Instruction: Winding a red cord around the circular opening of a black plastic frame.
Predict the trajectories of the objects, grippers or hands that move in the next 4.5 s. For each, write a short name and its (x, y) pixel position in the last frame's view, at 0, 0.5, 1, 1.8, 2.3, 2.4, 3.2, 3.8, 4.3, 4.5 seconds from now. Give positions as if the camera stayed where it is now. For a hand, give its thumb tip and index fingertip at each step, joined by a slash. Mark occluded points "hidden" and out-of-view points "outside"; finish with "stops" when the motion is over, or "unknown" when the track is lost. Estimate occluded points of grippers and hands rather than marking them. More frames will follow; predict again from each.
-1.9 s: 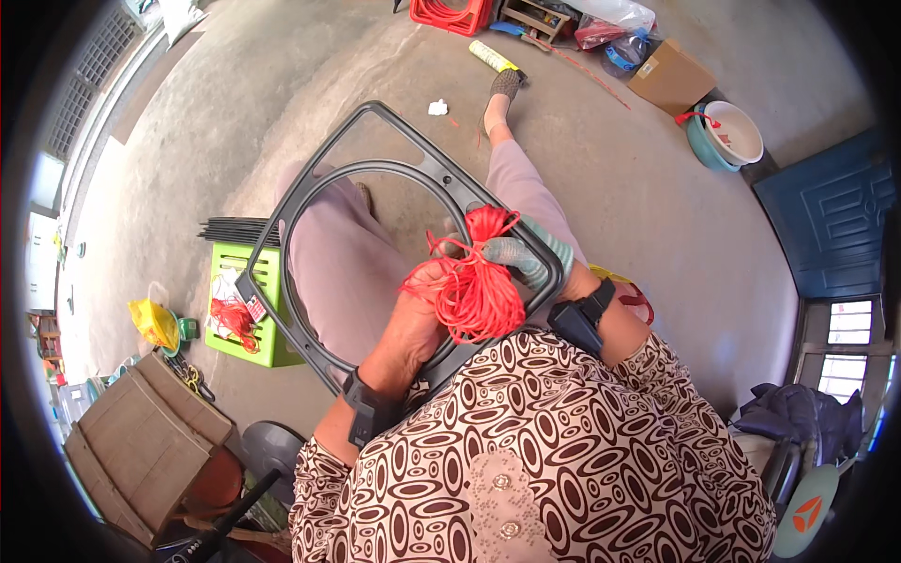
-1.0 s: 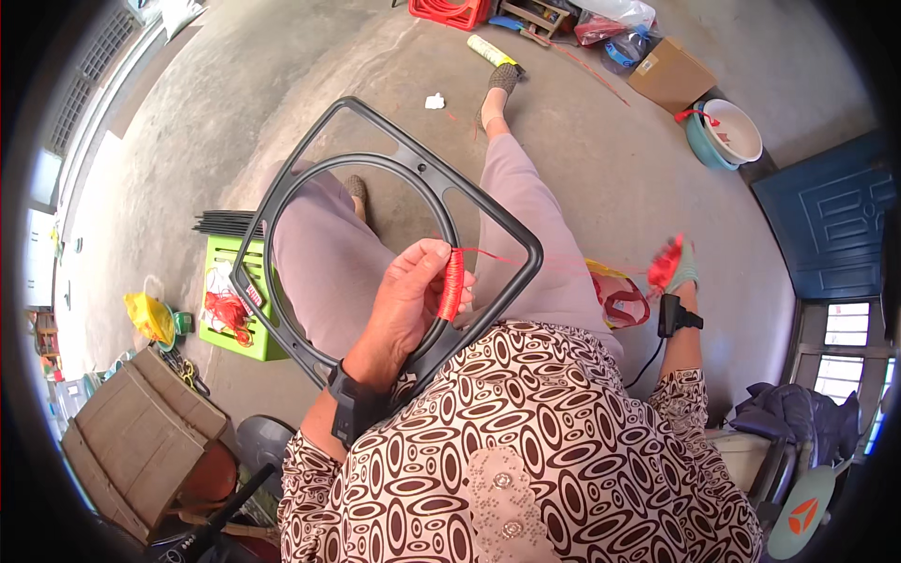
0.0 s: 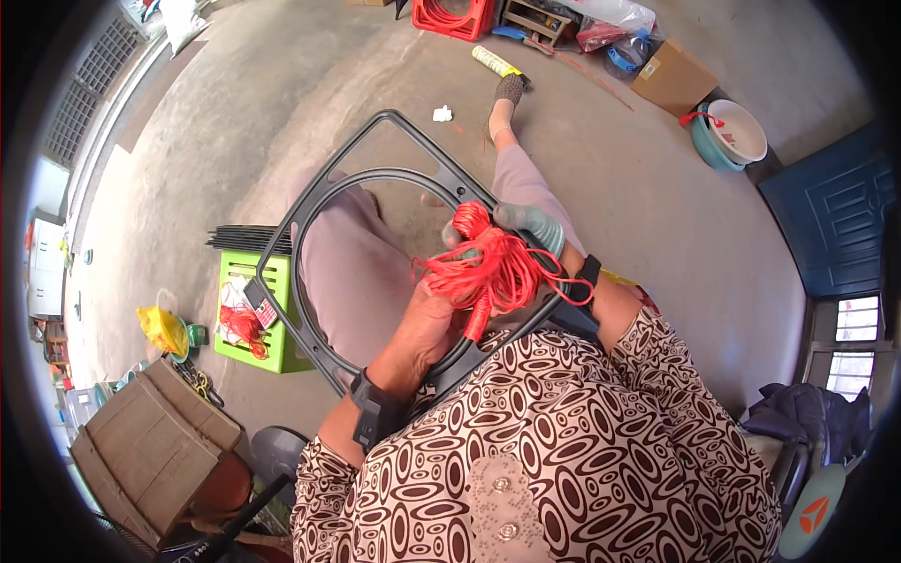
black plastic frame with circular opening: (401, 270) (394, 266) (393, 266) (395, 268) (411, 262) (415, 258) (382, 277) (385, 286) stops
bundle of red cord: (490, 263) (487, 265) (583, 281) (570, 212) (470, 264) (514, 250) (536, 285) (636, 283) (646, 286) (643, 287)
left hand: (472, 272)/(482, 252) (478, 274)/(484, 270) (464, 263)/(473, 276) (464, 260)/(468, 270) (482, 282)/(493, 280) (487, 285)/(496, 284) (442, 272)/(456, 281) (437, 273)/(475, 279) (457, 291)/(482, 298) (468, 305)/(484, 300)
right hand: (505, 209)/(458, 225) (491, 249)/(482, 221) (575, 248)/(556, 253) (571, 205)/(578, 190) (497, 178)/(447, 208) (507, 189)/(449, 222) (513, 257)/(497, 251) (647, 238)/(632, 239) (651, 236)/(639, 241) (642, 237)/(631, 244)

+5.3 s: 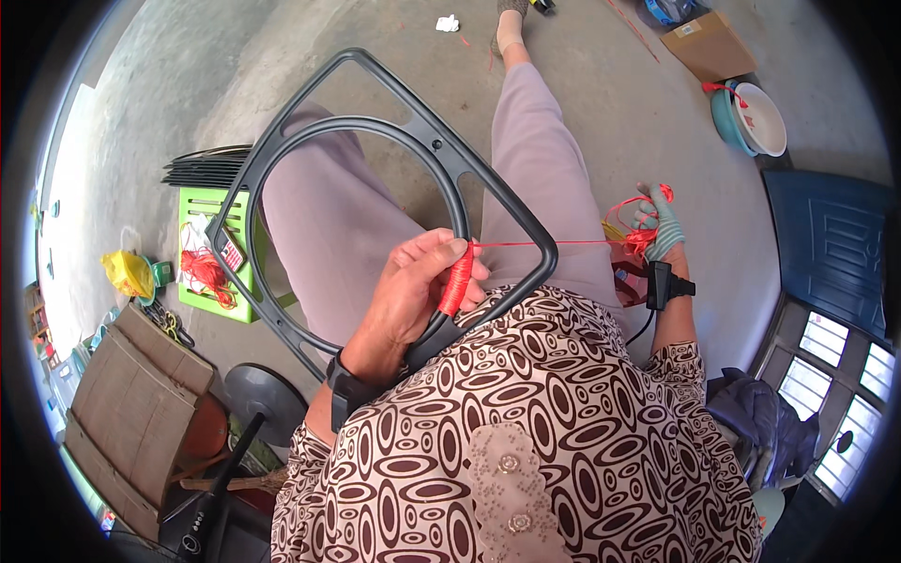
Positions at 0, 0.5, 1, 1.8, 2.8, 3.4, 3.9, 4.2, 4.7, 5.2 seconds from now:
black plastic frame with circular opening: (372, 228) (371, 213) (388, 216) (360, 214) (403, 202) (380, 207) (386, 206) (373, 209) (360, 205) (350, 209)
bundle of red cord: (643, 235) (562, 139) (521, 217) (569, 224) (447, 200) (465, 201) (459, 196) (475, 226) (525, 235) (629, 176)
left hand: (455, 237)/(473, 249) (457, 222)/(476, 232) (485, 236)/(495, 246) (424, 206)/(437, 214) (482, 231)/(492, 235) (463, 218)/(470, 211) (461, 210)/(470, 196) (450, 209)/(459, 211) (438, 200)/(446, 219) (422, 199)/(437, 208)
right hand: (654, 184)/(640, 187) (570, 133)/(578, 117) (488, 155)/(442, 166) (564, 188)/(548, 193) (465, 146)/(432, 146) (483, 161)/(462, 165) (468, 181)/(462, 162) (488, 202)/(491, 186) (563, 159)/(502, 186) (661, 157)/(641, 144)

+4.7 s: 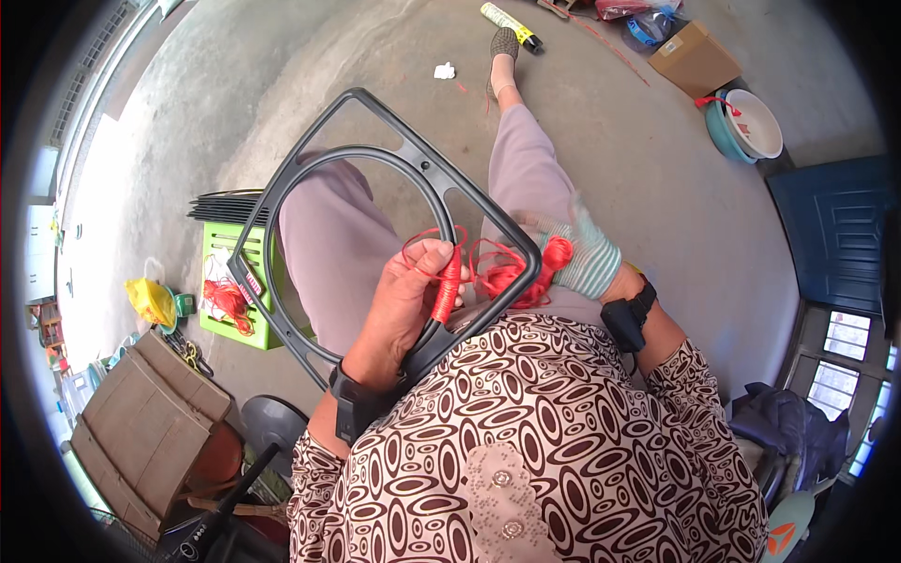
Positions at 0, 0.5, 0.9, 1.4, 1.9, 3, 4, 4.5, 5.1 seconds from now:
black plastic frame with circular opening: (372, 249) (363, 253) (371, 251) (403, 250) (388, 250) (403, 242) (378, 247) (394, 244) (400, 244)
bundle of red cord: (531, 273) (632, 207) (622, 218) (464, 266) (503, 262) (440, 237) (619, 255) (529, 160) (472, 246)
left hand: (442, 243)/(452, 261) (429, 243)/(444, 251) (436, 242)/(445, 253) (474, 268)/(485, 268) (460, 255)/(466, 267) (475, 261)/(487, 264) (447, 248)/(457, 259) (462, 252)/(468, 264) (475, 260)/(482, 242)
right hand: (562, 196)/(507, 228) (660, 185)/(640, 174) (631, 183)/(619, 177) (461, 191)/(426, 205) (505, 261)/(504, 255) (458, 184)/(432, 189) (613, 217)/(602, 225) (518, 160)/(526, 146) (482, 203)/(448, 196)

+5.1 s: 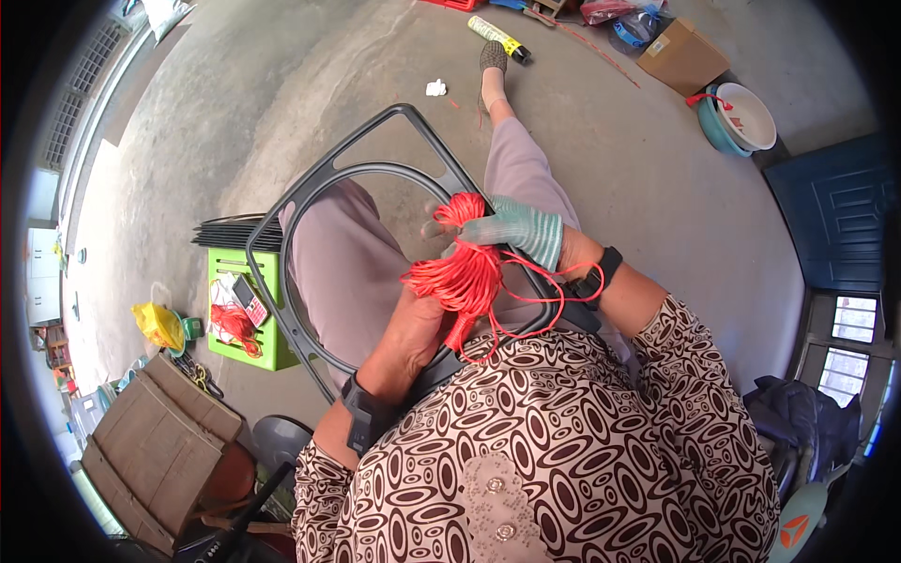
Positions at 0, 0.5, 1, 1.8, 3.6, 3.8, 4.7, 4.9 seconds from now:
black plastic frame with circular opening: (394, 263) (384, 267) (374, 278) (387, 269) (389, 258) (388, 257) (427, 255) (419, 259)
bundle of red cord: (462, 262) (486, 286) (556, 282) (645, 228) (615, 229) (675, 250) (506, 260) (516, 271)
left hand: (466, 275)/(473, 257) (448, 270)/(459, 276) (436, 265)/(448, 273) (455, 265)/(478, 272) (462, 254)/(473, 265) (456, 252)/(468, 266) (494, 271)/(504, 277) (487, 272)/(500, 272)
right hand: (467, 220)/(436, 215) (488, 274)/(480, 253) (535, 239)/(522, 256) (677, 203)/(655, 201) (651, 199)/(626, 199) (695, 212)/(676, 213) (492, 215)/(468, 220) (492, 229)/(477, 229)

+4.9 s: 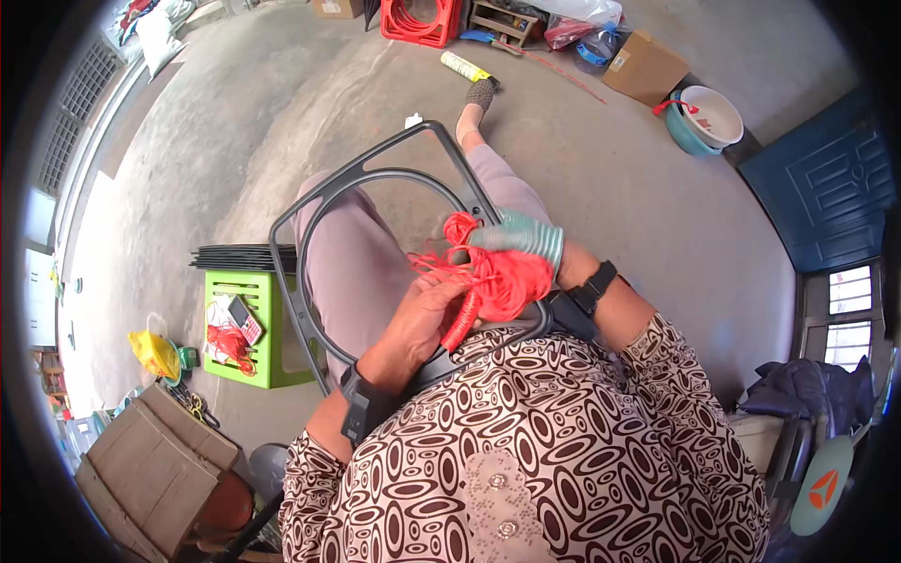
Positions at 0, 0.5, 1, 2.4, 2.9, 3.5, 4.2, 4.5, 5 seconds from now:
black plastic frame with circular opening: (403, 269) (394, 271) (380, 268) (398, 268) (392, 269) (388, 263) (409, 268) (402, 269) (396, 268)
bundle of red cord: (496, 273) (484, 286) (608, 256) (484, 268) (552, 265) (643, 235) (467, 268) (488, 267) (508, 289)
left hand: (468, 277)/(481, 278) (455, 269)/(461, 274) (442, 260)/(454, 272) (465, 268)/(473, 266) (452, 260)/(462, 274) (447, 252)/(456, 265) (468, 276)/(483, 268) (469, 265)/(481, 259) (458, 262)/(468, 271)
right hand: (470, 234)/(456, 237) (480, 266)/(475, 251) (626, 218)/(611, 222) (479, 248)/(472, 250) (547, 236)/(528, 250) (656, 212)/(642, 208) (483, 183)/(444, 204) (478, 242)/(464, 241) (529, 232)/(505, 248)

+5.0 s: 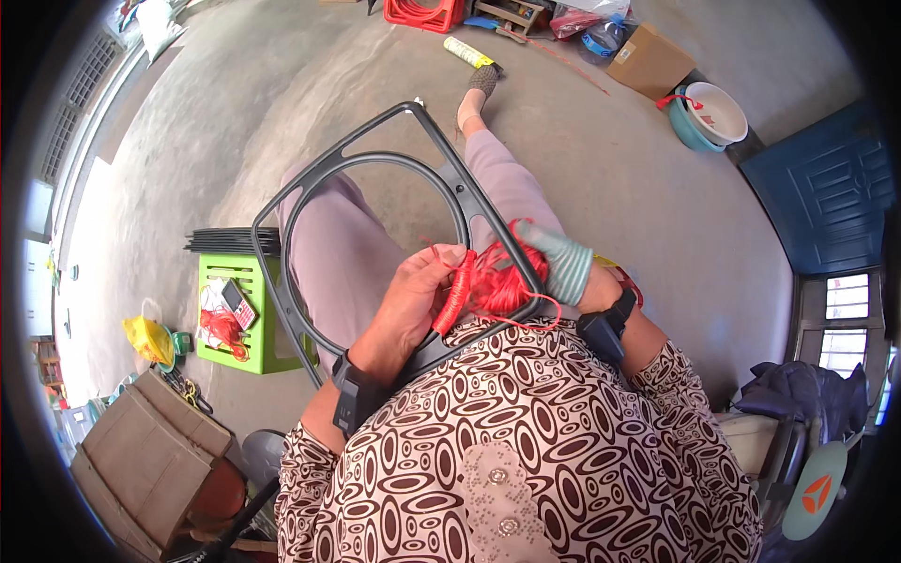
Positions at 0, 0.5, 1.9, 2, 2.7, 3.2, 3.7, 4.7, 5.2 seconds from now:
black plastic frame with circular opening: (389, 252) (381, 251) (386, 254) (385, 251) (375, 254) (375, 254) (415, 239) (355, 221) (390, 237)
bundle of red cord: (504, 276) (643, 232) (486, 285) (489, 282) (599, 263) (606, 234) (456, 196) (443, 320) (518, 289)
left hand: (453, 247)/(463, 257) (446, 241)/(459, 255) (452, 250)/(460, 255) (448, 249)/(455, 257) (431, 235)/(456, 251) (444, 249)/(461, 261) (490, 271)/(501, 284) (432, 259)/(445, 269) (458, 268)/(464, 276)
right hand: (527, 218)/(501, 234) (669, 212)/(644, 203) (492, 280)/(495, 267) (495, 266)/(490, 256) (621, 219)/(602, 223) (622, 206)/(606, 209) (500, 162)/(498, 165) (468, 311)/(484, 292) (538, 239)/(519, 252)

